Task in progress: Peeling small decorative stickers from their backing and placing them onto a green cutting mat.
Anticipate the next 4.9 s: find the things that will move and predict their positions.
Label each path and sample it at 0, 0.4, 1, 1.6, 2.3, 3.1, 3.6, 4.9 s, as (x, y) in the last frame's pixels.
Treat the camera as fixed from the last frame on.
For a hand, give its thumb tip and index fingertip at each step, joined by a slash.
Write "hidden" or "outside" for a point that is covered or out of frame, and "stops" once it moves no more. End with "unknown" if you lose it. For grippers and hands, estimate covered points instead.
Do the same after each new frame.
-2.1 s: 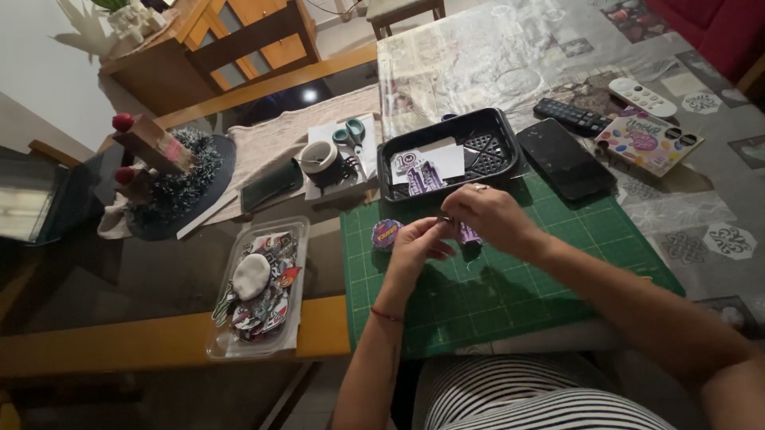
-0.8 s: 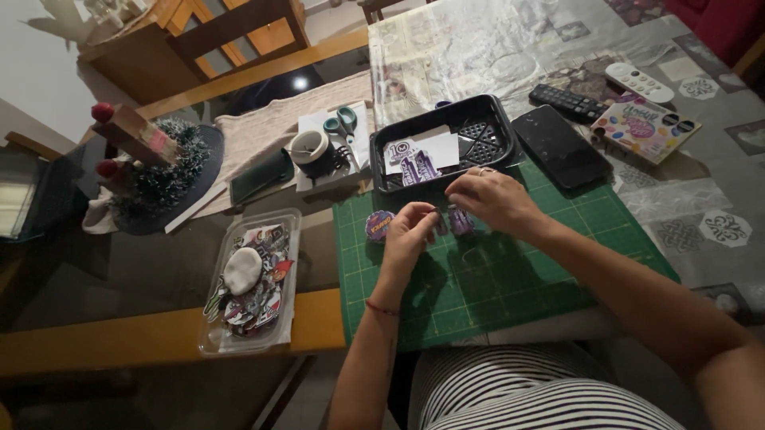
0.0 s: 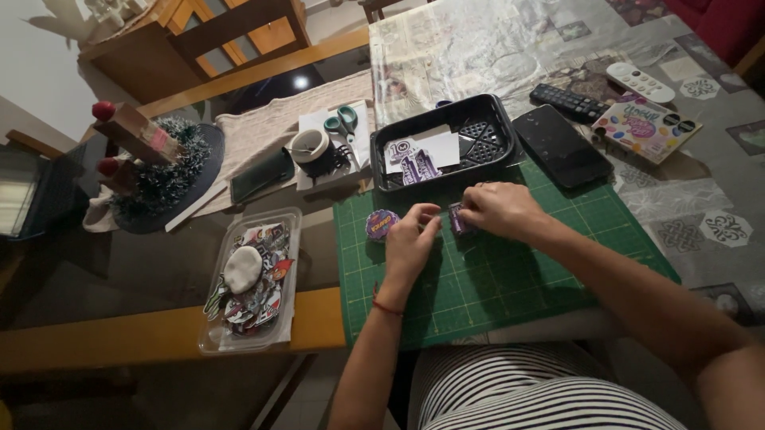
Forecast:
small stack of purple rectangular stickers: (459, 219) (461, 219) (463, 225) (465, 228) (439, 216) (436, 217) (439, 218) (443, 220)
left hand: (440, 219)/(441, 209) (446, 227)/(445, 207) (459, 233)/(446, 210) (460, 236)/(448, 210) (439, 228)/(438, 209) (440, 230)/(433, 215) stops
right hand: (460, 210)/(468, 215) (462, 205)/(463, 199) (458, 230)/(461, 216) (459, 229)/(455, 219) (449, 216)/(443, 203) (445, 227)/(436, 205) (450, 225)/(447, 218) (450, 224)/(451, 220)

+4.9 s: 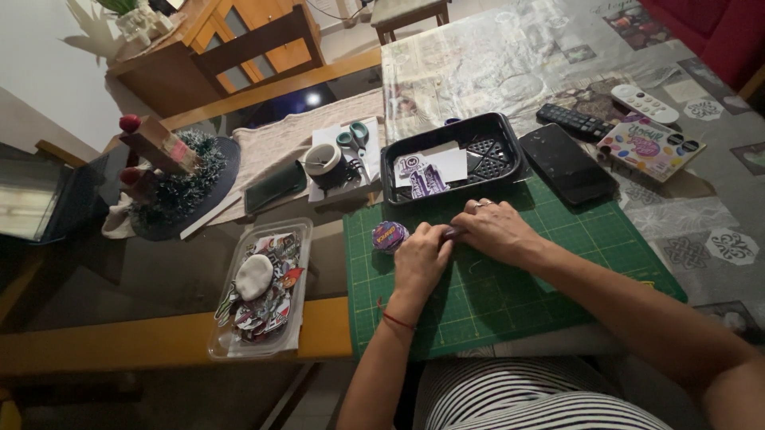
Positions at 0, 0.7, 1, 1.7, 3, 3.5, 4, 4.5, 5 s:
left hand: (452, 246)/(449, 231) (449, 246)/(446, 219) (451, 245)/(451, 231) (453, 245)/(451, 234) (452, 241)/(447, 234) (453, 234)/(453, 220) (451, 236)/(447, 230) (450, 228)/(455, 215) (452, 234)/(459, 226)

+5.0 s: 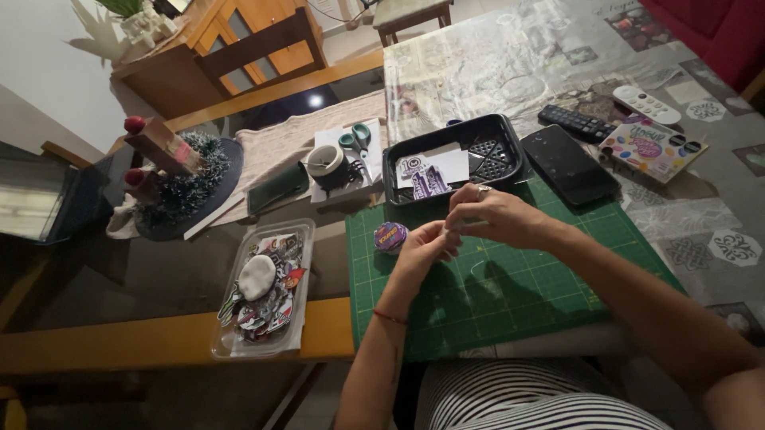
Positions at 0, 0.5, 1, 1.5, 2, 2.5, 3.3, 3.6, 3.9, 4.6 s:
right hand: (459, 234)/(451, 227) (454, 241)/(448, 227) (458, 239)/(452, 231) (459, 235)/(457, 227) (453, 236)/(461, 226) (455, 229)/(455, 228) (441, 250)/(446, 204) (439, 251)/(453, 218) (439, 258)/(453, 222) (439, 253)/(453, 228)

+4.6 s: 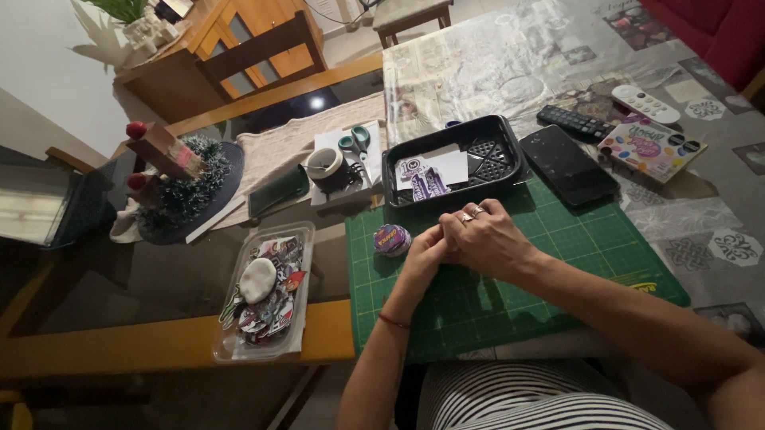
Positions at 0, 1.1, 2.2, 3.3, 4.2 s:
right hand: (439, 254)/(452, 229) (439, 257)/(429, 216) (446, 258)/(433, 215) (451, 236)/(455, 223) (460, 235)/(459, 225)

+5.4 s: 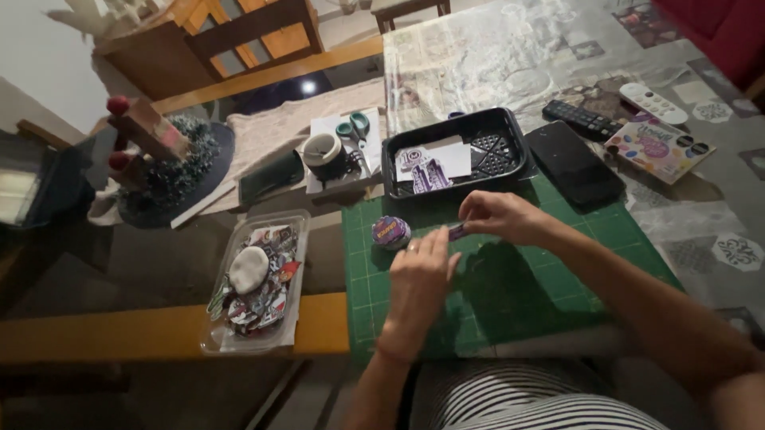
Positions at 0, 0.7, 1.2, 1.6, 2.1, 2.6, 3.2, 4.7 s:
small stack of purple rectangular stickers: (457, 231) (410, 264) (414, 257) stops
bunch of larger purple and white stickers: (429, 176) (429, 176) (429, 176) (429, 176) (426, 178) (420, 176) (410, 176) (459, 202)
left hand: (459, 257)/(445, 232) (424, 313)/(424, 302) (439, 305)/(439, 296) (502, 248)/(498, 251) (503, 244)/(497, 245) (506, 248)/(503, 246) (506, 247)/(504, 242) (461, 203)/(465, 192)
right hand: (465, 232)/(460, 219) (416, 260)/(420, 255) (437, 195)/(434, 192) (440, 172)/(431, 156) (439, 181)/(435, 163) (421, 169)/(421, 162) (418, 167)/(408, 152) (471, 205)/(474, 196)

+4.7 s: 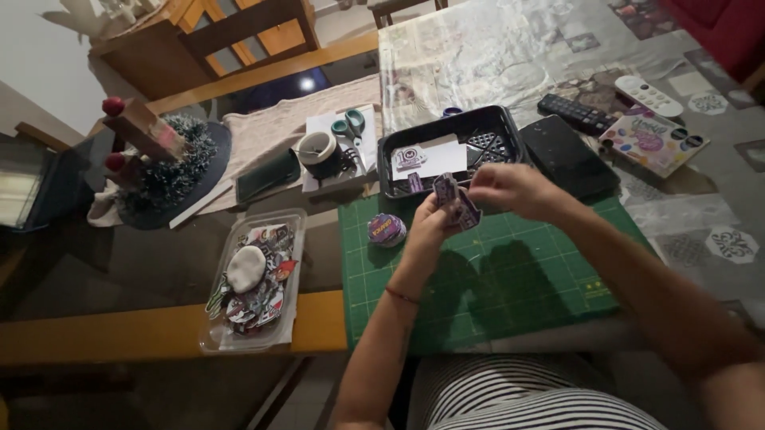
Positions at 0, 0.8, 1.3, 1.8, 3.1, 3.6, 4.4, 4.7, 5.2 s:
left hand: (458, 202)/(462, 190) (448, 194)/(452, 193) (430, 186)/(461, 199) (457, 194)/(464, 197) (463, 198)/(464, 201) (454, 202)/(458, 198) (463, 201)/(461, 198) (459, 199)/(457, 198) (458, 196)/(455, 197)
right hand: (468, 203)/(471, 193) (463, 197)/(461, 191) (456, 208)/(465, 198) (463, 194)/(465, 180) (462, 195)/(459, 179) (462, 190)/(460, 175) (461, 198)/(468, 184) (460, 190)/(456, 176) (460, 187)/(449, 177)

